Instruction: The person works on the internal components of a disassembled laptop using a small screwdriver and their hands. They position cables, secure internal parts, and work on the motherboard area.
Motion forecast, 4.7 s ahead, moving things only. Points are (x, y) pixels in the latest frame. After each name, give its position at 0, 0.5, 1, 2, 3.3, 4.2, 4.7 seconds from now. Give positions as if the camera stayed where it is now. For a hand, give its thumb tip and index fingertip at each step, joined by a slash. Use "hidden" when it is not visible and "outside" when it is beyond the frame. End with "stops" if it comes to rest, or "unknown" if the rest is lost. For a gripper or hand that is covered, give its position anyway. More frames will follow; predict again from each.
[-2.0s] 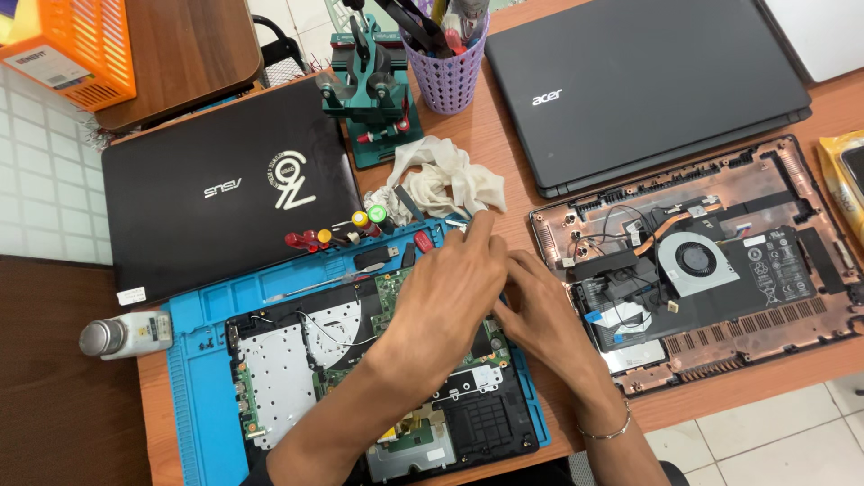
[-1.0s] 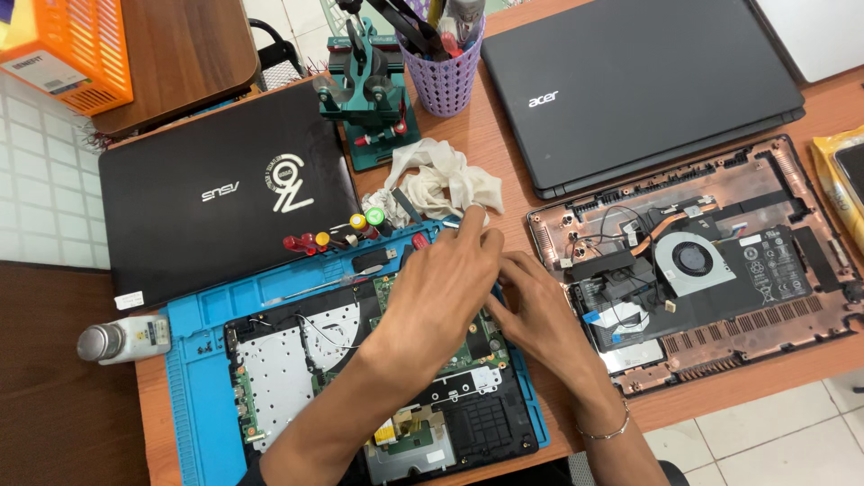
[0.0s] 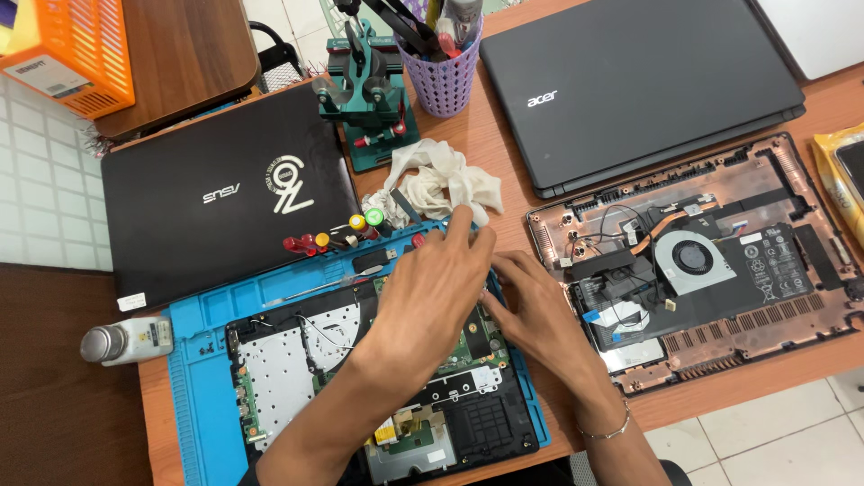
lime-green screwdriver with black cap: hidden hidden hidden hidden (318, 334) (86, 439) (76, 440)
left hand: (452, 287)/(462, 254) (459, 269)/(459, 254) (453, 282)/(458, 251) (453, 285)/(460, 253) (307, 347)/(309, 327) (74, 460)/(73, 439) (62, 459)/(65, 440)
right hand: (480, 297)/(484, 257) (482, 293)/(485, 258) (479, 294)/(482, 267) (478, 297)/(481, 266) (393, 329)/(389, 290) (179, 412)/(144, 385) (173, 401)/(152, 374)

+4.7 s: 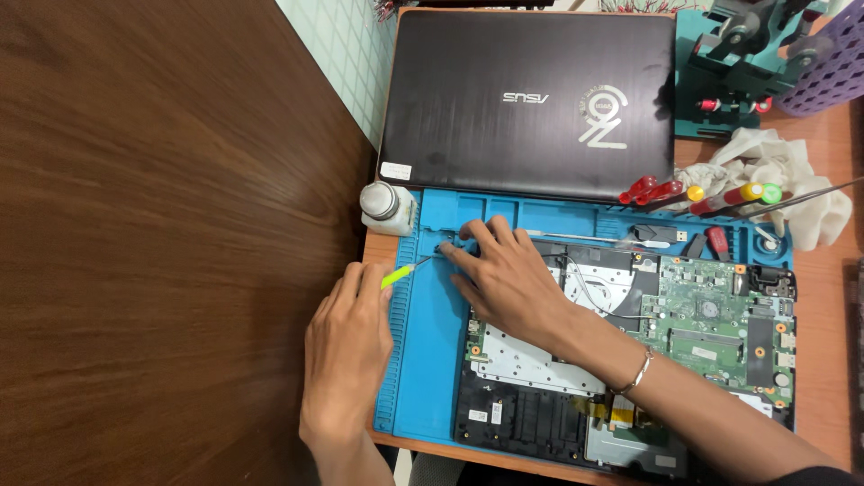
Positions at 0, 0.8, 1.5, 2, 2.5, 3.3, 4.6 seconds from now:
lime-green screwdriver with black cap: (398, 275) (609, 290) outside hidden hidden hidden hidden
left hand: (386, 287)/(384, 270) (594, 299)/(577, 291) outside outside outside outside outside
right hand: (458, 281)/(446, 245) (658, 321)/(668, 273) (845, 325)/outside (823, 325)/(853, 289) (828, 323)/(858, 287) (828, 328)/(847, 309) (831, 327)/(850, 308)

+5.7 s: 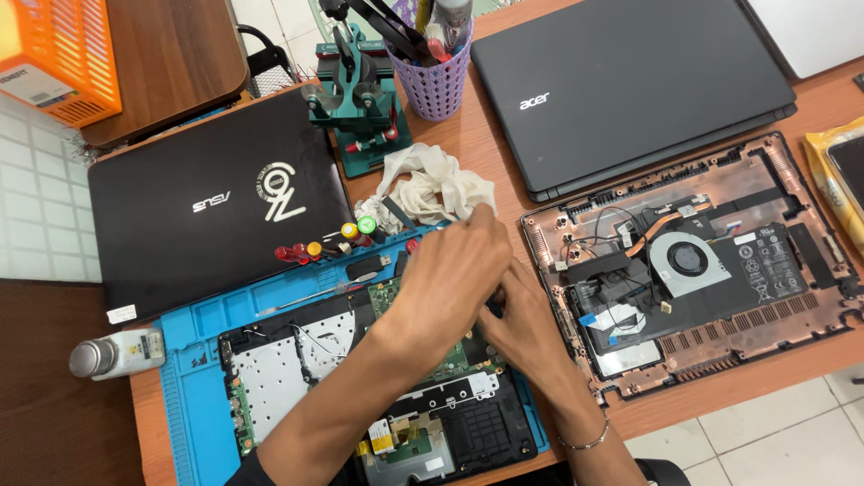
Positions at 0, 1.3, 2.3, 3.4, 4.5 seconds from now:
left hand: (474, 260)/(478, 240) (473, 261)/(479, 246) (445, 271)/(459, 243) (452, 272)/(468, 240) (462, 271)/(468, 254)

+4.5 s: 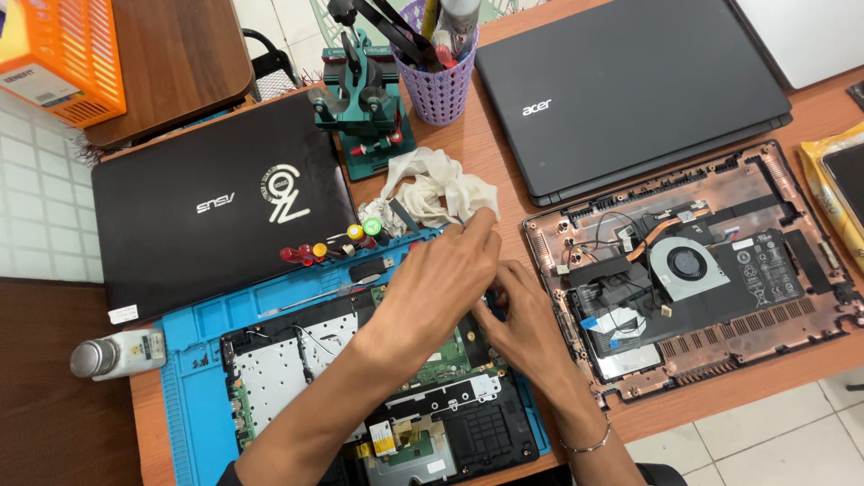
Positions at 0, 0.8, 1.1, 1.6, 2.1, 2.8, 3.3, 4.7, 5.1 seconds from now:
left hand: (464, 268)/(469, 251) (447, 280)/(471, 242) (457, 259)/(463, 242) (455, 260)/(457, 249) (452, 262)/(453, 243) (450, 257)/(453, 246) (469, 275)/(456, 251) (426, 275)/(438, 253) (377, 315)/(368, 301)
right hand: (473, 299)/(483, 277) (473, 301)/(480, 269) (472, 299)/(480, 267) (472, 299)/(479, 264) (468, 299)/(478, 263) (469, 296)/(479, 259) (472, 298)/(480, 259) (469, 294)/(478, 257) (437, 318)/(444, 276)

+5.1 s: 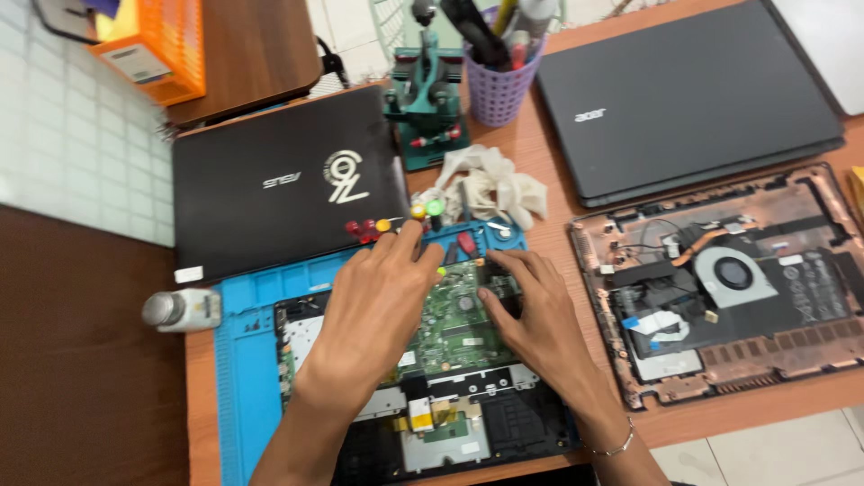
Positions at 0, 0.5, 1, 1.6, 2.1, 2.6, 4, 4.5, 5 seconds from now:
lime-green screwdriver with black cap: (440, 271) (237, 349) (177, 384) (183, 385) (178, 391) (310, 305) hidden hidden (384, 224)
left hand: (434, 279)/(427, 265) (207, 369)/(199, 360) (139, 407)/(136, 408) (146, 408)/(144, 404) (156, 397)/(143, 396) (309, 322)/(296, 312) (387, 215)/(378, 209) (393, 225)/(386, 220) (395, 237)/(378, 209)
right hand: (484, 293)/(493, 254) (317, 362)/(309, 316) (220, 401)/(211, 341) (216, 392)/(212, 343) (269, 375)/(251, 317) (384, 340)/(383, 284) (428, 283)/(433, 237) (431, 284)/(435, 239) (441, 289)/(449, 239)

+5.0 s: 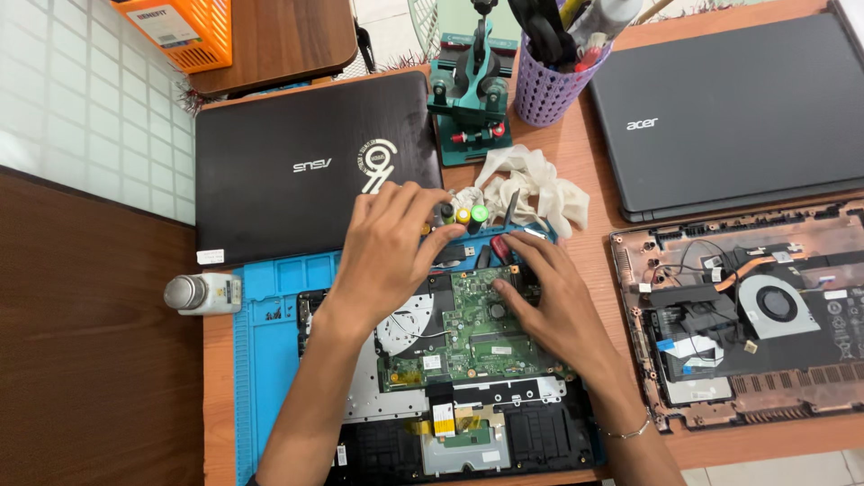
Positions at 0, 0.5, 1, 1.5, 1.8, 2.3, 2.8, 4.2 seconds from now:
left hand: (464, 231)/(446, 200) (427, 309)/(420, 300) (433, 358)/(426, 336) (413, 375)/(414, 363) (386, 396)/(375, 368) (392, 410)/(373, 373) (397, 415)/(365, 369) (383, 390)/(363, 362)
right hand: (496, 287)/(508, 236) (532, 322)/(559, 256) (541, 339)/(564, 278) (536, 388)/(558, 288) (545, 382)/(560, 294) (551, 382)/(574, 304) (558, 377)/(572, 303) (577, 369)/(578, 305)

